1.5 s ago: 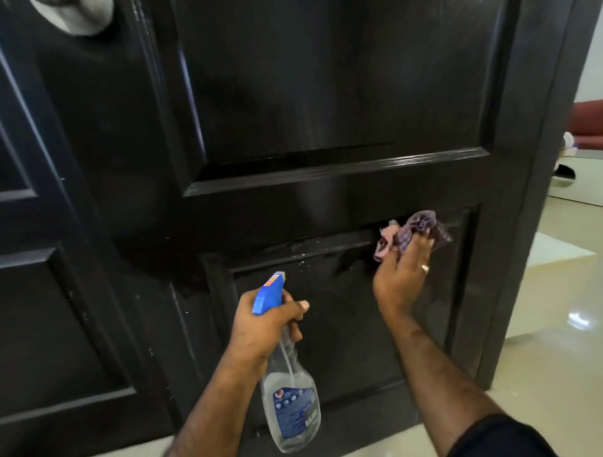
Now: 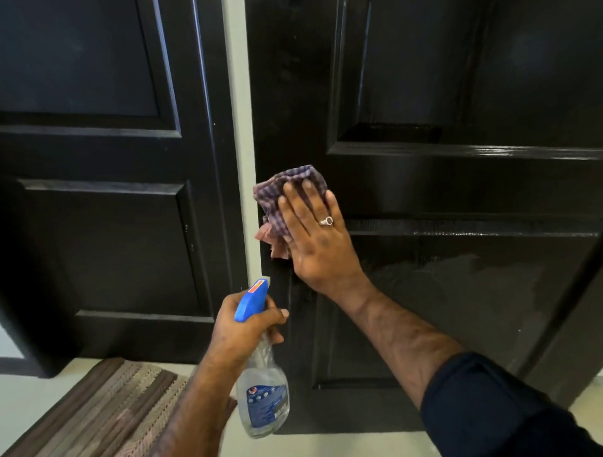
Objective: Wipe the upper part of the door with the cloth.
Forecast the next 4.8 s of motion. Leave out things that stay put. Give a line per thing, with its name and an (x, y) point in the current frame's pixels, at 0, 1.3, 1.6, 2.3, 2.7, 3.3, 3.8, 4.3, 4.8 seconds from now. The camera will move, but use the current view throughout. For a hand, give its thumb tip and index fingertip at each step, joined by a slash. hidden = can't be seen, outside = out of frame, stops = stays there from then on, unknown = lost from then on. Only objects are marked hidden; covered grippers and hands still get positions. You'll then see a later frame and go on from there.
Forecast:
clear spray bottle with blue nozzle: (260, 366) (267, 452) (255, 449) (267, 426) (278, 421) (295, 405) (307, 386) (312, 384) (312, 381)
purple and pink checked cloth: (287, 205) (276, 298) (286, 351) (291, 310) (315, 325) (336, 279) (331, 257) (333, 277) (330, 259)
left hand: (283, 314)/(268, 320) (288, 411)/(276, 413) (274, 415)/(266, 417) (287, 395)/(279, 395) (300, 384)/(289, 387) (324, 357)/(308, 365) (335, 339)/(318, 345) (340, 338)/(319, 335) (338, 333)/(321, 334)
right hand: (290, 233)/(288, 194) (295, 332)/(276, 311) (312, 359)/(285, 346) (307, 330)/(297, 305) (330, 332)/(314, 302) (346, 288)/(333, 256) (337, 282)/(330, 245) (336, 294)/(332, 256) (333, 280)/(333, 242)

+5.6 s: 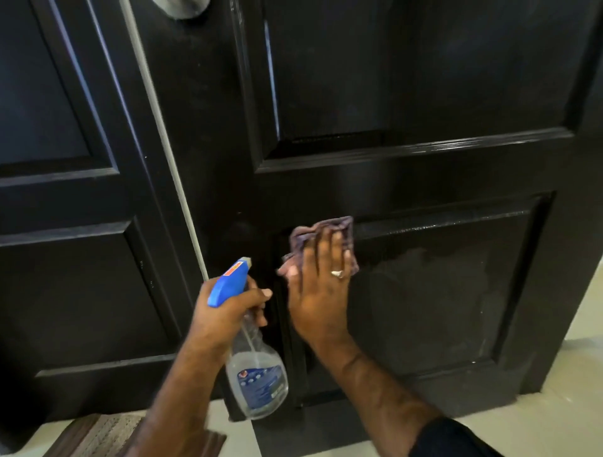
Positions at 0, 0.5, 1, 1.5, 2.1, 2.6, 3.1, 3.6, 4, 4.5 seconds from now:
clear spray bottle with blue nozzle: (249, 347) (336, 331) (404, 328) (268, 371) (390, 354) (355, 373) (266, 400) (409, 377) (399, 384) (274, 430)
purple and pink checked cloth: (320, 246) (446, 232) (508, 225) (298, 268) (488, 248) (416, 270) (290, 298) (507, 270) (463, 290) (291, 331)
left hand: (266, 295)/(250, 305) (361, 282)/(342, 295) (424, 281)/(411, 290) (286, 327)/(278, 333) (408, 315)/(398, 320) (374, 336)/(351, 345) (291, 363)/(280, 366) (436, 342)/(415, 349) (423, 342)/(403, 351) (297, 386)/(282, 395)
right hand: (293, 268)/(309, 237) (453, 241)/(468, 213) (494, 230)/(523, 214) (292, 292)/(294, 260) (485, 260)/(508, 235) (399, 284)/(421, 256) (308, 313)/(299, 287) (495, 282)/(518, 258) (448, 301)/(472, 278) (295, 356)/(288, 327)

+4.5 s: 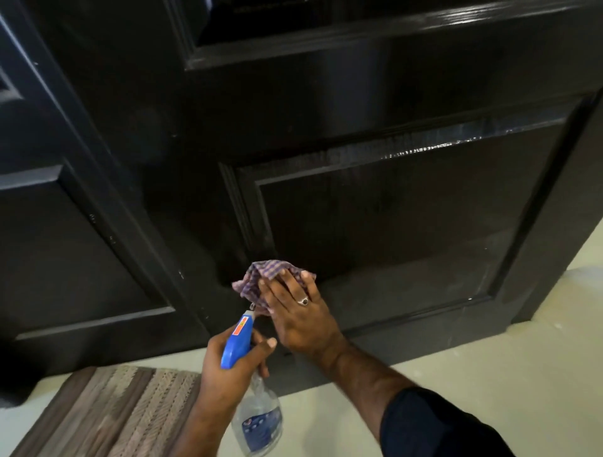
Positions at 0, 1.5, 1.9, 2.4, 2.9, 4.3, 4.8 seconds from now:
clear spray bottle with blue nozzle: (253, 389) (253, 400) (355, 379) (361, 372) (254, 424) (310, 408) (249, 426)
purple and pink checked cloth: (269, 283) (285, 318) (456, 270) (446, 287) (286, 335) (373, 328) (284, 352)
left hand: (277, 342)/(260, 352) (272, 360)/(260, 368) (383, 339)/(365, 351) (380, 339)/(363, 348) (278, 384)/(265, 397) (326, 380)/(316, 383) (259, 403)/(257, 399)
right hand: (276, 309)/(265, 279) (301, 333)/(277, 315) (448, 282)/(465, 257) (416, 298)/(436, 289) (305, 356)/(280, 334) (352, 333)/(365, 320) (263, 360)/(289, 345)

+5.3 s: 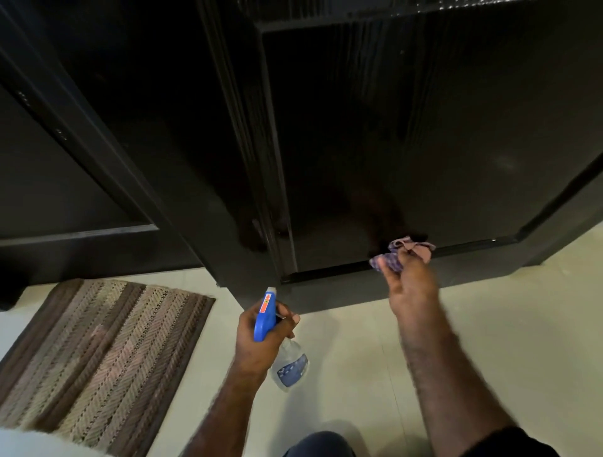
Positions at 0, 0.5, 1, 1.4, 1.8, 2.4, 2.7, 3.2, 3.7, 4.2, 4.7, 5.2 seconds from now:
clear spray bottle with blue nozzle: (282, 346) (258, 350) (337, 337) (420, 316) (411, 312) (371, 357) (398, 376) (417, 369) (426, 359) (432, 319) (454, 304) (462, 292)
purple and pink checked cloth: (403, 253) (290, 280) (383, 272) (495, 252) (492, 250) (448, 317) (454, 326) (450, 313) (465, 312) (472, 270) (499, 269) (508, 270)
left hand: (293, 317)/(288, 317) (273, 323)/(267, 323) (352, 313)/(345, 310) (438, 300)/(433, 297) (430, 296)/(420, 290) (399, 341)/(382, 332) (436, 367)/(424, 362) (447, 357)/(435, 356) (451, 343)/(443, 341) (461, 303)/(451, 299) (486, 290)/(475, 287) (497, 279)/(479, 279)
right hand: (395, 253)/(391, 253) (280, 273)/(281, 280) (376, 271)/(381, 276) (487, 255)/(497, 262) (480, 252)/(487, 245) (463, 325)/(455, 307) (486, 333)/(450, 313) (475, 321)/(445, 306) (482, 313)/(466, 299) (478, 264)/(465, 268) (516, 259)/(499, 264) (522, 257)/(511, 255)

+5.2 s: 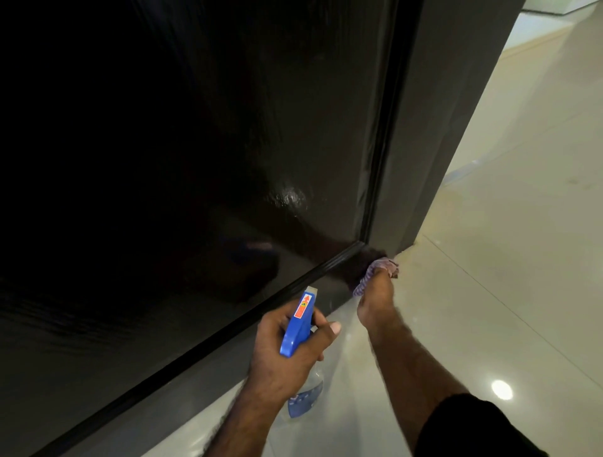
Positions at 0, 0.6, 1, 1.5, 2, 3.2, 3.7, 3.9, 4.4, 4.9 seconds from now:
clear spray bottle with blue nozzle: (301, 363) (300, 365) (295, 375) (269, 390) outside outside outside outside outside outside
purple and pink checked cloth: (377, 273) (385, 251) (373, 276) (352, 295) (335, 299) (257, 364) (216, 398) (191, 377) (179, 401) (99, 442)
left hand: (337, 324)/(322, 327) (334, 325)/(318, 327) (329, 341)/(317, 344) (293, 359)/(284, 360) (263, 427)/(241, 437) outside outside outside outside outside
right hand: (383, 254)/(375, 252) (391, 228)/(380, 232) (374, 262)/(367, 257) (339, 283)/(339, 279) (339, 297)/(339, 291) (226, 370)/(227, 356) (200, 380)/(216, 385) (155, 389)/(200, 361) (163, 442)/(180, 408) (105, 455)/(118, 434)

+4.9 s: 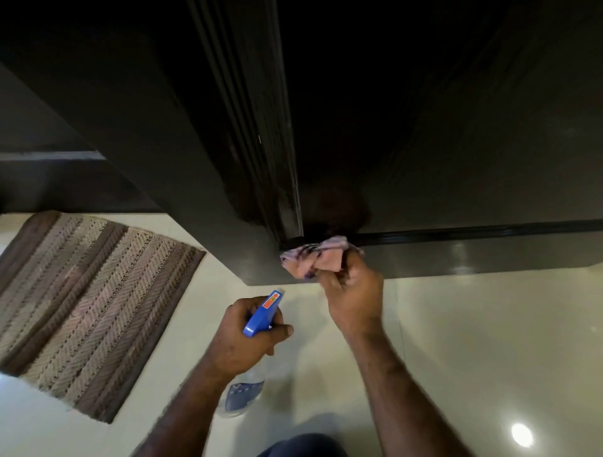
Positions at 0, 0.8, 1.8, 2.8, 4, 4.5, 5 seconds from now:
clear spray bottle with blue nozzle: (250, 362) (248, 359) (200, 383) (173, 389) (197, 374) (212, 401) (381, 417)
purple and pink checked cloth: (318, 257) (349, 285) (282, 292) (251, 291) (277, 250) (307, 256) (588, 310)
left hand: (285, 327)/(271, 333) (287, 323)/(274, 328) (241, 335)/(220, 345) (211, 345)/(193, 353) (242, 319)/(225, 324) (265, 340)/(247, 349) (454, 364)/(423, 362)
right hand: (323, 268)/(329, 260) (341, 288)/(343, 282) (284, 282)/(290, 296) (260, 286)/(255, 279) (288, 251)/(295, 244) (322, 257)/(323, 252) outside/(589, 273)

